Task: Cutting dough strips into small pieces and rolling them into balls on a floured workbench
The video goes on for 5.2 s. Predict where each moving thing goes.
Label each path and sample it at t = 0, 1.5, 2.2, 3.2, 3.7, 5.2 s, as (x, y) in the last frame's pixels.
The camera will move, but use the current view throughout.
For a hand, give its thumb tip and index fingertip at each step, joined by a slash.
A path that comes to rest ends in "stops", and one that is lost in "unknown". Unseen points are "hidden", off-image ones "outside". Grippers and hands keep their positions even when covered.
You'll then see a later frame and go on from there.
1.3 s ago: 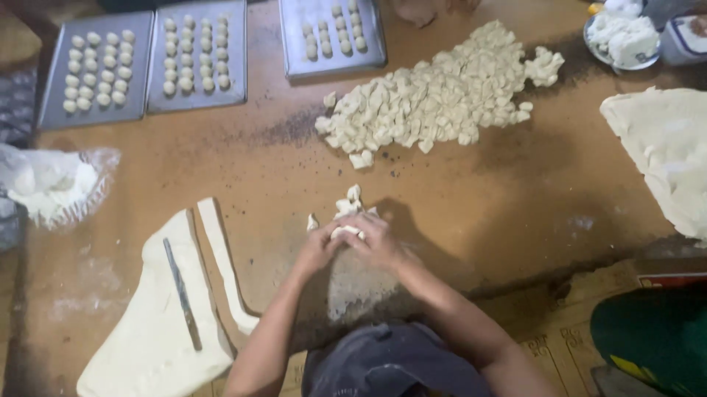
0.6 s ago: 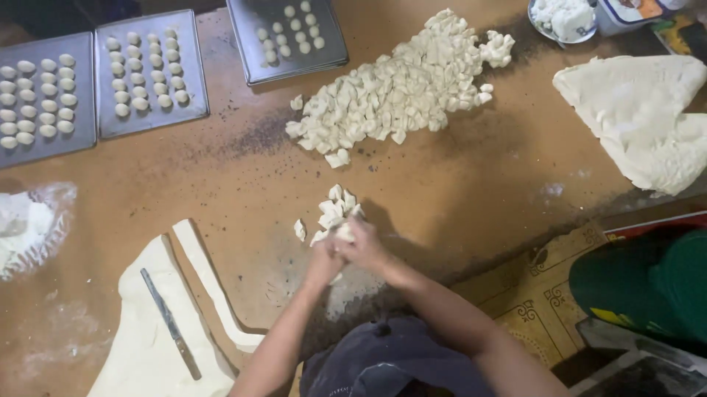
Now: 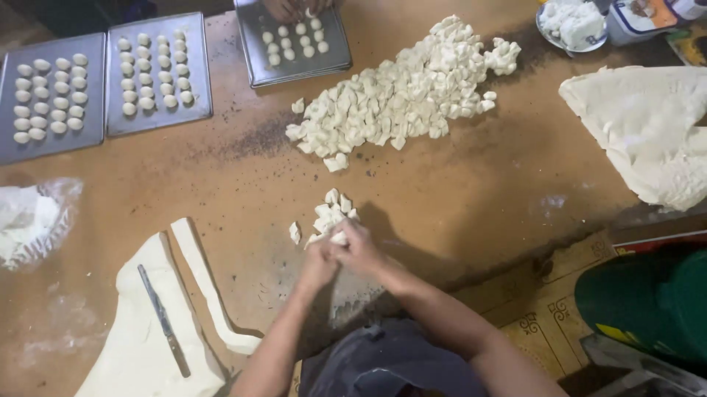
long dough strip: (208, 289) (208, 289) (208, 289) (298, 275) (317, 260) (309, 262)
left hand: (343, 245)/(342, 243) (336, 242)/(323, 231) (311, 196)/(294, 183) (233, 306)/(229, 298) (389, 284)/(377, 266) (383, 251)/(381, 253)
right hand: (327, 244)/(328, 230) (350, 235)/(351, 203) (337, 159)/(355, 127) (307, 226)/(323, 215) (381, 273)/(376, 267) (368, 239)/(378, 232)

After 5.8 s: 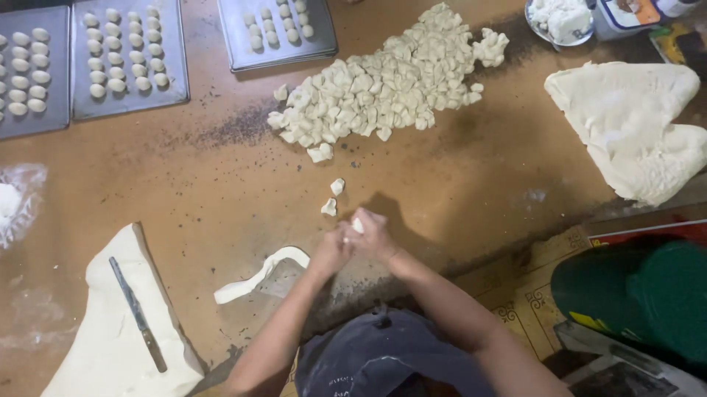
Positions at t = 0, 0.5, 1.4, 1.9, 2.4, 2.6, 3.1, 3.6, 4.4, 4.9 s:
long dough strip: (282, 255) (282, 253) (278, 252) (282, 264) (277, 262) (266, 269) (247, 285) (241, 288) (279, 281) (288, 261)
left hand: (355, 244)/(356, 246) (346, 234)/(350, 212) (354, 254)/(347, 252) (357, 245)/(350, 257) (342, 245)/(340, 254) (326, 254)/(329, 233) (303, 260)/(307, 259) (293, 263)/(298, 265) (323, 263)/(323, 258) (301, 249)/(304, 233)
right hand: (339, 231)/(350, 225) (337, 232)/(340, 226) (342, 234)/(356, 217) (345, 227)/(352, 221) (325, 225)/(335, 223) (332, 237)/(333, 208) (301, 230)/(315, 216) (275, 243)/(287, 233) (308, 251)/(317, 243) (289, 251)/(294, 240)

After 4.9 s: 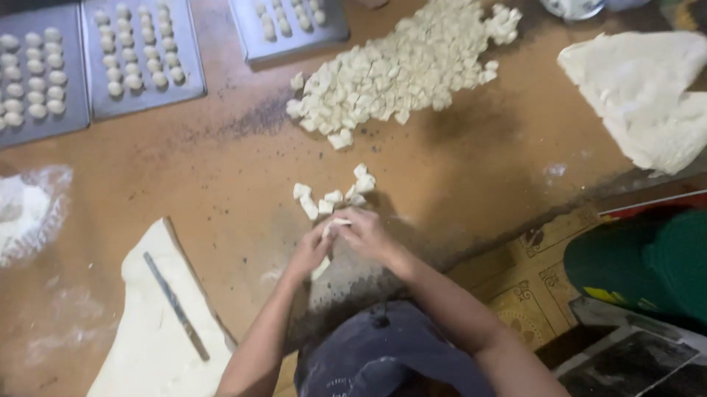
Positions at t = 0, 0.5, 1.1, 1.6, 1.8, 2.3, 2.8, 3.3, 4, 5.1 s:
long knife with wooden handle: (176, 307) (176, 307) (176, 307) (176, 307) (176, 307) (176, 307) (176, 307) (176, 307) (176, 307) (184, 287)
long dough strip: (328, 240) (328, 239) (345, 243) (333, 227) (337, 214) (353, 231) (368, 225) (372, 233) hidden hidden
handful of dough pieces: (335, 196) (335, 196) (335, 196) (335, 196) (335, 196) (335, 196) (335, 196) (335, 196) (384, 52) hidden
left hand: (337, 229)/(338, 214) (326, 248)/(327, 198) (339, 245)/(337, 198) (347, 241)/(346, 213) (338, 225)/(341, 196) (352, 235)/(350, 194) (387, 238)/(387, 223) (370, 234)/(372, 231) (372, 91)/(367, 51) (221, 332)/(212, 330)
right hand: (329, 231)/(333, 219) (318, 246)/(322, 229) (335, 240)/(335, 220) (342, 233)/(350, 197) (331, 224)/(331, 217) (347, 233)/(345, 212) (369, 230)/(373, 195) (363, 207)/(370, 195) (391, 70)/(408, 49) (194, 322)/(198, 327)

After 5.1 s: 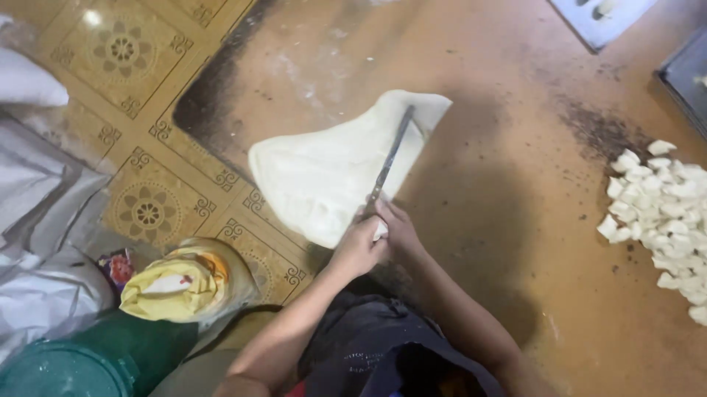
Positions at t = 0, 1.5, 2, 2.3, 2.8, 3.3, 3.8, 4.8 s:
long knife with wooden handle: (388, 165) (609, 305) (553, 324) (505, 286) (496, 219) (483, 209) (470, 182) (483, 126)
smooth triangular dough slab: (337, 171) (512, 237) (519, 243) (526, 255) (513, 230) (501, 235) stops
left hand: (388, 241)/(381, 229) (587, 345)/(611, 321) (478, 305)/(462, 280) (475, 251)/(459, 237) (464, 144)/(468, 132) (466, 146)/(464, 135) (458, 140)/(456, 135) (421, 258)/(407, 259)
right hand: (377, 207)/(370, 208) (567, 336)/(563, 327) (558, 373)/(549, 367) (516, 338)/(517, 314) (500, 249)/(492, 246) (493, 243)/(499, 228) (485, 237)/(486, 199) (486, 186)/(492, 155)

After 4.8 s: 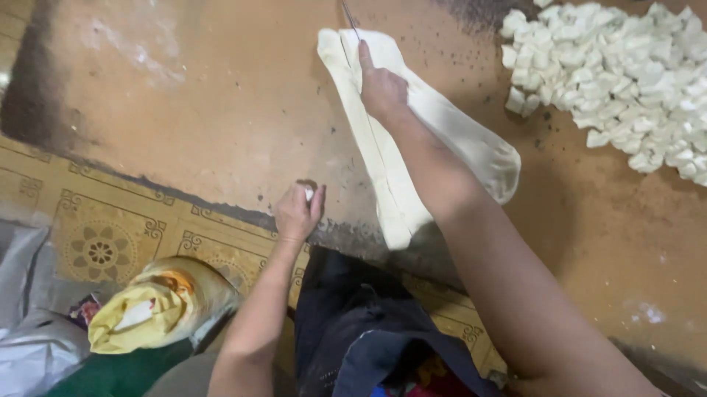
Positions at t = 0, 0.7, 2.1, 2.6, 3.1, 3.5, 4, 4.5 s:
long knife with wooden handle: (356, 33) (422, 159) (424, 160) (450, 181) (463, 205) (470, 174) (484, 230) (452, 142)
left hand: (324, 193)/(311, 199) (327, 190)/(310, 197) (322, 189)/(307, 198) (320, 185)/(304, 195) (318, 187)/(304, 195) (385, 185)/(374, 184) (430, 130)/(423, 120) (456, 134)/(450, 129)
right hand: (370, 94)/(364, 57) (433, 203)/(430, 168) (448, 209)/(436, 170) (469, 232)/(466, 191) (496, 263)/(480, 225) (500, 237)/(493, 193) (514, 289)/(515, 250) (490, 190)/(479, 148)

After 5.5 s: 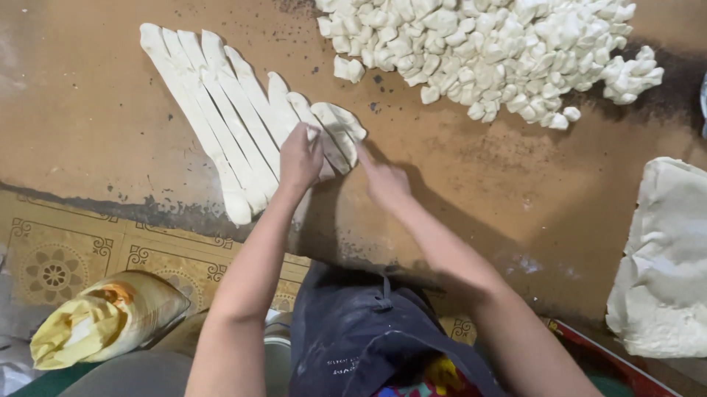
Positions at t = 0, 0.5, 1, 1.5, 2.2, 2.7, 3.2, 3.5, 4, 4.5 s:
long knife with wooden handle: (353, 140) (403, 227) (663, 230) (659, 240) stops
small dough end piece: (351, 121) (351, 126) (441, 163) (459, 200) (463, 161) (456, 196) (421, 194) (445, 247) (423, 200) (410, 184)
left hand: (323, 141)/(317, 130) (330, 113)/(325, 109) (428, 169)/(438, 160) (383, 198)/(379, 189) (401, 183)/(389, 172) (453, 209)/(458, 147) (422, 202)/(420, 193) (447, 255)/(450, 252) (419, 215)/(412, 219) (408, 192)/(410, 187)
right hand: (369, 179)/(357, 145) (419, 249)/(414, 218) (579, 227)/(646, 212) (453, 202)/(471, 178) (454, 177)/(459, 175) (457, 217)/(469, 186) (415, 210)/(426, 187) (439, 183)/(443, 187) (420, 189)/(433, 193) (411, 191)/(419, 185)

